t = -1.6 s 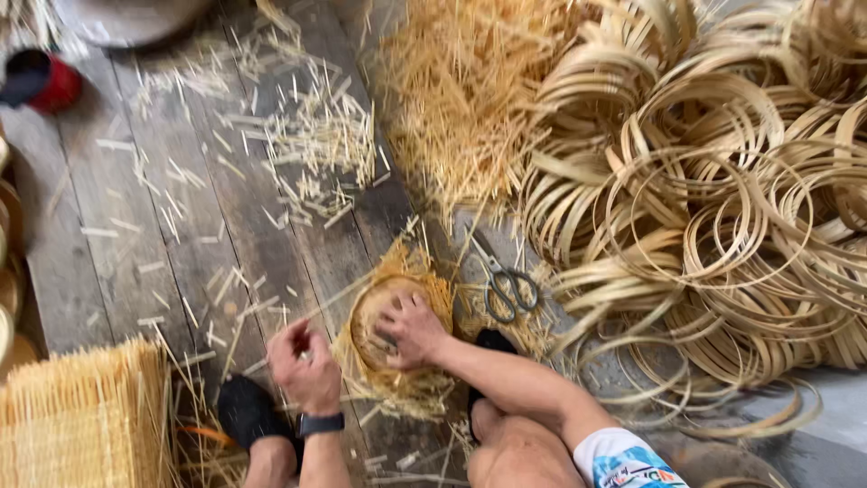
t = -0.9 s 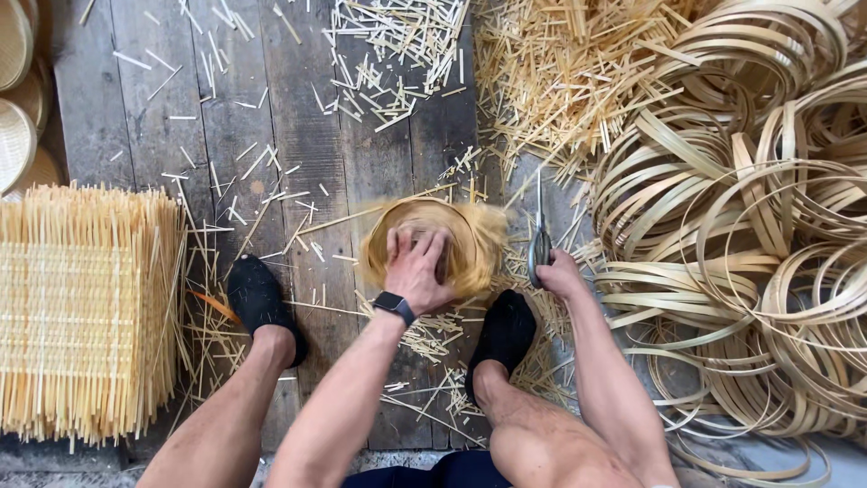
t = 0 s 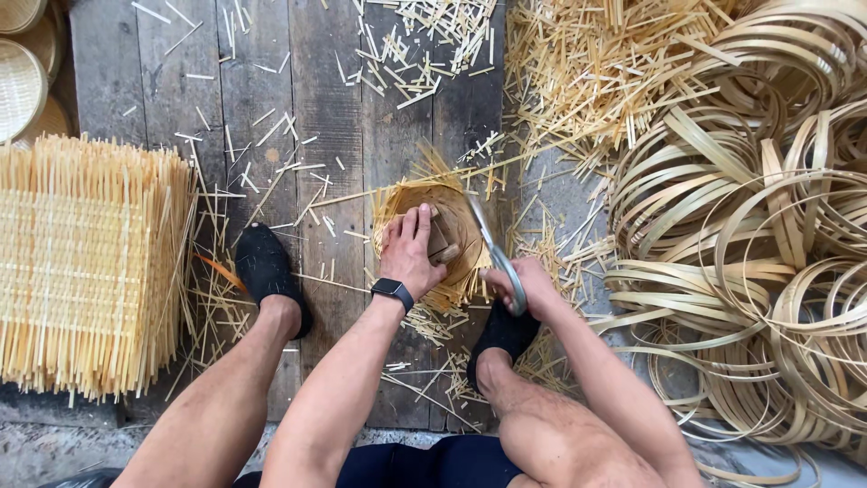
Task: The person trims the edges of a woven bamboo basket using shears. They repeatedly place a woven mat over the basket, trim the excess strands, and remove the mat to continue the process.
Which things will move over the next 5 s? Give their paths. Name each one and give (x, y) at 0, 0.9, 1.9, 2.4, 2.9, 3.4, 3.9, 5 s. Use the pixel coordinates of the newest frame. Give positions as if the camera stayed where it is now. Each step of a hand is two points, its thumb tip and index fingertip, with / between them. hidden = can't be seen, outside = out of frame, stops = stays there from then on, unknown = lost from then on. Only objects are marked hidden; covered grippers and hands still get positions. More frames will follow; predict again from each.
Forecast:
large metal shears: (496, 252) (516, 241) (507, 230) (499, 226) (503, 226) (514, 234) stops
round shallow woven bamboo basket: (431, 237) (435, 241) (437, 250) (432, 248) (436, 253) (431, 254) stops
round wooden mold with handle: (436, 237) (435, 241) (441, 248) (437, 248) (440, 254) (435, 254) (437, 255) (432, 262)
left hand: (445, 265)/(424, 203) (462, 267)/(433, 211) (440, 292)/(461, 235) (464, 263)/(411, 220) (455, 287)/(435, 224) (450, 285)/(404, 223) (445, 291)/(413, 224) (443, 302)/(426, 223)
right hand: (487, 268)/(499, 279) (532, 256)/(545, 248) (523, 243)/(538, 225) (510, 243)/(532, 224) (527, 231)/(536, 225) (524, 244)/(545, 230) (522, 236)/(536, 226) (519, 231)/(529, 224)

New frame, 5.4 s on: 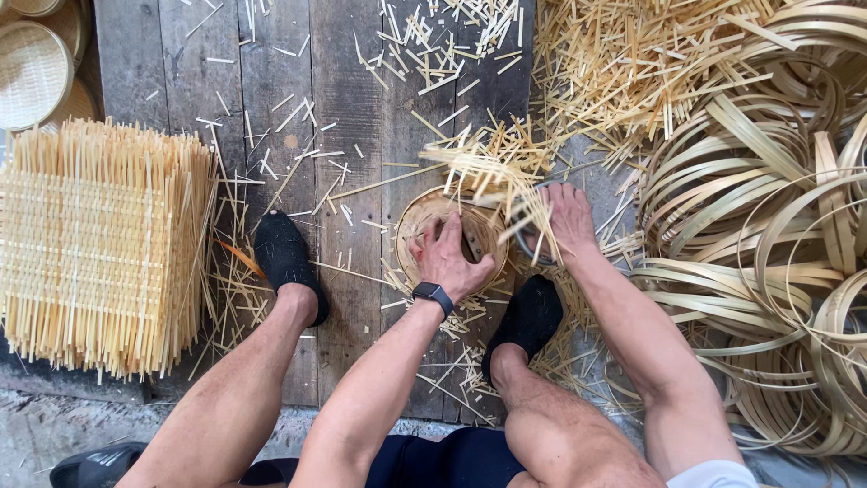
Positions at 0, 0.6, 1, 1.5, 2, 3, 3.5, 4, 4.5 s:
large metal shears: (528, 224) (548, 227) (542, 210) (546, 221) (642, 146) (609, 180) stops
round shallow woven bamboo basket: (452, 241) (441, 246) (440, 251) (436, 254) (472, 293) (474, 301) (476, 302) (477, 277) (480, 268)
round wooden mold with handle: (455, 241) (450, 244) (452, 248) (451, 246) (451, 248) (461, 250) (460, 241) (461, 216) (461, 212)
left hand: (488, 259)/(453, 208) (467, 282)/(473, 226) (457, 296)/(478, 240) (459, 292)/(479, 241) (469, 276)/(480, 247) (465, 188)/(458, 179) (425, 211)/(410, 208) (422, 215)/(420, 225) (450, 232)/(459, 230)
right hand: (539, 218)/(551, 203) (556, 218)/(568, 214) (552, 202)/(553, 189) (561, 222)/(557, 209) (613, 133)/(618, 148) (507, 221)/(513, 226) (507, 228)/(522, 237) (511, 219)/(515, 227) (511, 230)/(509, 226)

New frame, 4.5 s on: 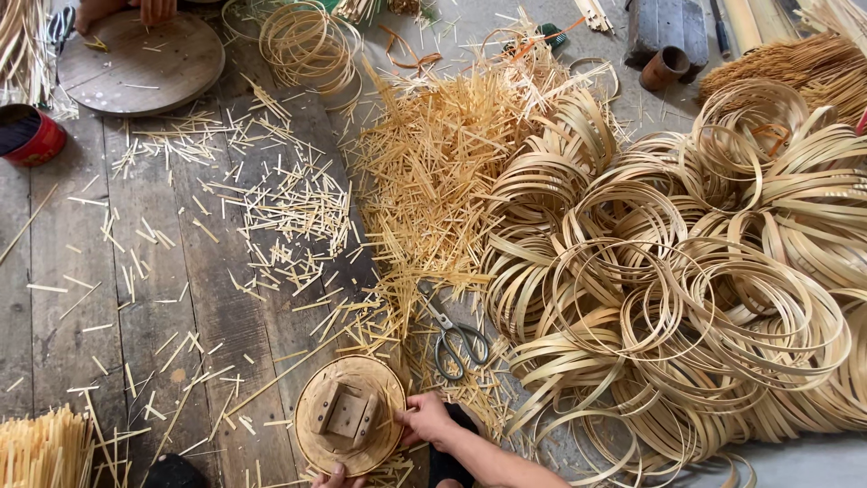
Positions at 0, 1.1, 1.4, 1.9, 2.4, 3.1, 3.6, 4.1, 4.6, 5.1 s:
round shallow woven bamboo basket: (351, 415) (349, 375) (348, 376) (341, 380) (315, 431) (135, 179) stops
round wooden mold with handle: (348, 413) (362, 378) (358, 378) (356, 383) (396, 367) (390, 383) (333, 401) (325, 396) stops
square woven bamboo mat: (43, 454) (43, 454) (43, 454) (43, 454) (43, 454) (43, 454) (43, 454) outside outside outside
left hand: (342, 439)/(352, 436) (322, 381)/(322, 369) (315, 377)/(314, 368) (302, 373)/(304, 372) (248, 434)/(256, 448) (329, 391)/(346, 405) (184, 437)/(154, 421) outside outside outside
right hand: (396, 410)/(394, 409) (349, 413)/(379, 362) (346, 409)/(376, 363) (345, 413)/(378, 367) (408, 381)/(420, 349) (410, 391)/(409, 362) (381, 403)/(373, 403) (397, 414)/(394, 421) stops

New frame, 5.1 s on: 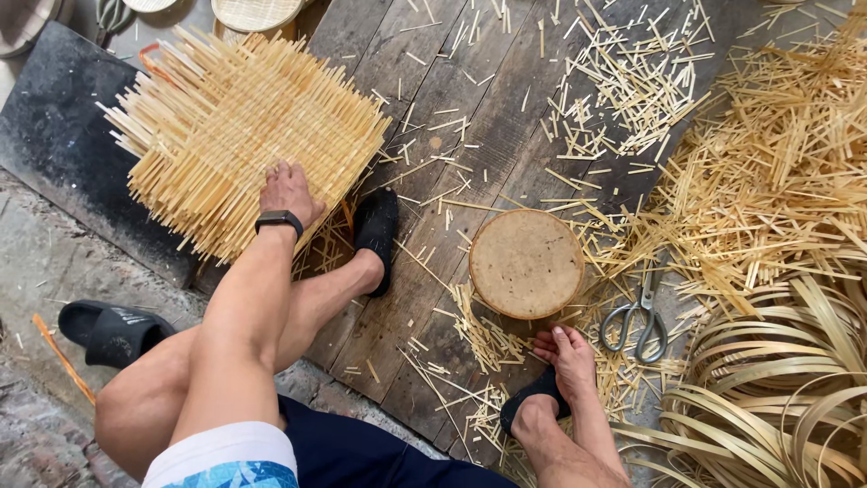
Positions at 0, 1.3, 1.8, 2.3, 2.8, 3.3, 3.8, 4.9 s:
square woven bamboo mat: (251, 142) (543, 256) (535, 256) (527, 253) (535, 265) stops
thin bamboo hoop: hidden hidden hidden outside outside (683, 350) (621, 312) (569, 281)
left hand: (326, 207)/(292, 161) (501, 319)/(526, 303) (507, 283)/(505, 229) (499, 312)/(541, 282) (554, 314)/(579, 269) (606, 229)/(591, 262) (560, 209)/(545, 235) (521, 194)/(514, 221)
right hand: (557, 329)/(550, 325) (591, 304)/(598, 291) (584, 297)/(589, 289) (693, 340)/(702, 337) outside (810, 327)/(742, 341) (737, 302)/(696, 337) (684, 287)/(656, 283)

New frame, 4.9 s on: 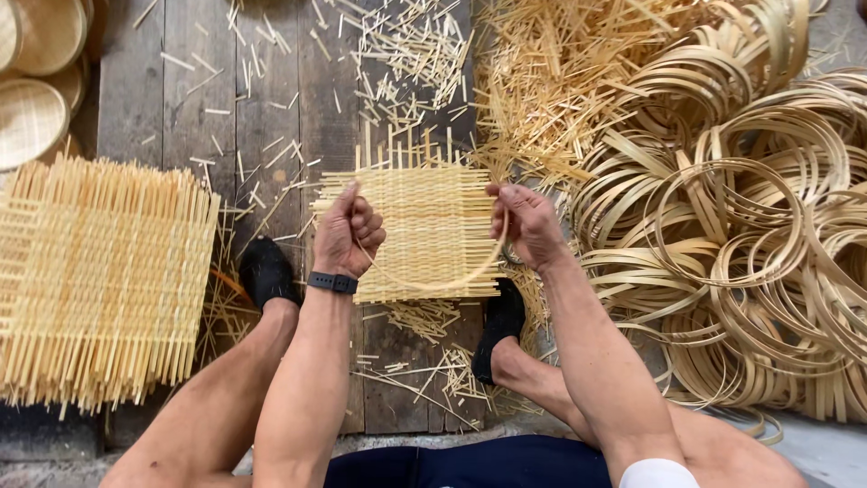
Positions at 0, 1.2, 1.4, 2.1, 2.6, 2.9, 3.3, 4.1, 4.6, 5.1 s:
thin bamboo hoop: (429, 233) (408, 230) (410, 231) (417, 234) (415, 242) (418, 234) (421, 223) (417, 232) stops
left hand: (351, 184)/(358, 210) (357, 236)/(351, 229) (360, 234)/(353, 229) (367, 235)/(359, 230) (366, 244)/(356, 242) (402, 190)/(399, 176) (404, 174)/(401, 172) (404, 174)/(395, 182) (399, 183)/(388, 189) (361, 217)/(355, 222)
right hand: (511, 187)/(493, 195) (460, 226)/(464, 219) (462, 225)/(466, 218) (466, 222)/(470, 218) (465, 228)/(476, 211) (390, 290)/(389, 240) (397, 271)/(398, 240) (433, 175)/(445, 189) (429, 176)/(434, 198) (366, 196)/(382, 191)

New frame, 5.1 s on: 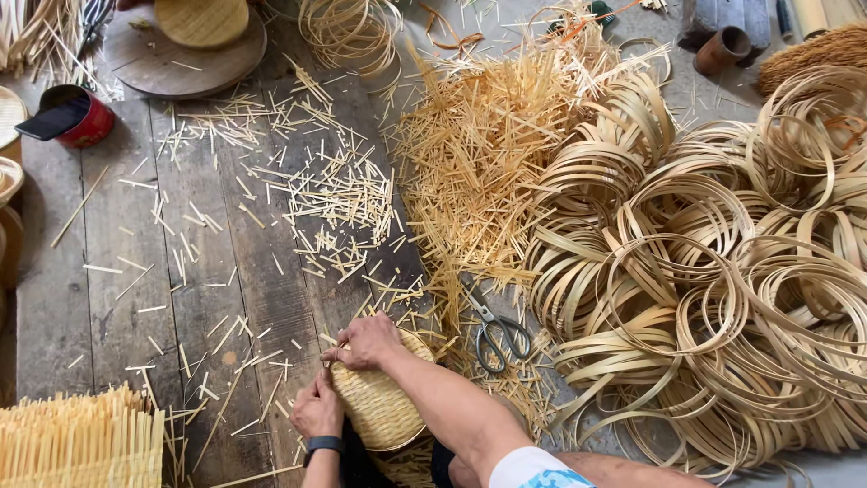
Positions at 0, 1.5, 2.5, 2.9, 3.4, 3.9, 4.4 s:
large metal shears: (492, 327) (492, 327) (492, 327) (479, 320) (495, 376) (456, 341) (457, 338)
round wooden mold with handle: hidden (402, 388) (406, 365) (404, 362) (387, 341) (392, 328) (394, 337)
square woven bamboo mat: (379, 389) (400, 383) (402, 367) (403, 361) (386, 340) (389, 329) (392, 339)
thin bamboo hoop: (381, 389) (403, 388) (405, 366) (402, 363) (387, 341) (393, 330) (394, 340)
left hand: (324, 374)/(319, 378) (382, 451)/(390, 438) (382, 368)/(368, 343) (419, 378)/(382, 344) (369, 340)/(358, 335) (413, 355)/(376, 308) (410, 370)/(392, 314)
right hand: (320, 363)/(338, 345) (417, 436)/(400, 374) (399, 374)/(398, 325) (486, 355)/(498, 330) (491, 390)/(508, 385) (461, 352)/(479, 343) (473, 343)/(484, 334)

